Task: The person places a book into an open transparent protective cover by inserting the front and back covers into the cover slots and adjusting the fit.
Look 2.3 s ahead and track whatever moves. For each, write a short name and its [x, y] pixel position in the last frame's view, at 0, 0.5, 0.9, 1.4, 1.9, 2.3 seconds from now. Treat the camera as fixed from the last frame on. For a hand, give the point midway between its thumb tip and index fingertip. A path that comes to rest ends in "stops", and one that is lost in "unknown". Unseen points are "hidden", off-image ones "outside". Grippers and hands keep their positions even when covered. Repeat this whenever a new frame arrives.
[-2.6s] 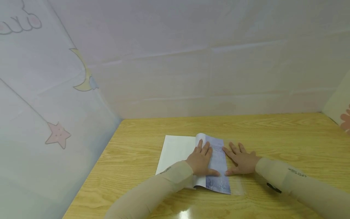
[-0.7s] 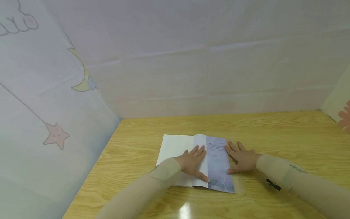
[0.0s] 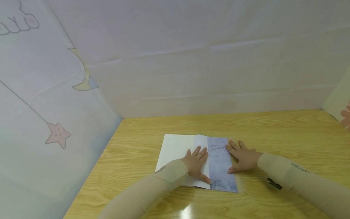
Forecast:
right hand: [231, 159] [229, 160] [231, 141] [232, 141] [226, 139] unknown

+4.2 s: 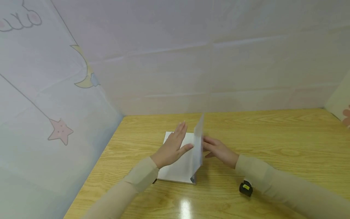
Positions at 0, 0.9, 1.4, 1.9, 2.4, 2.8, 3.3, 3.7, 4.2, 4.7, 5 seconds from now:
transparent plastic book cover: [197, 150] [188, 156] [182, 152] [178, 154] [178, 156] [178, 156] [178, 156] [179, 156] [179, 155] [178, 153] [178, 151]
left hand: [194, 133] [199, 143] [183, 146] [174, 153] [171, 158] [173, 161] [184, 168] [194, 168] [200, 165] [195, 160] [190, 158]
right hand: [203, 140] [196, 146] [194, 155] [194, 159] [194, 162] [194, 163] [195, 159] [202, 149] [205, 147] [209, 146] [212, 145]

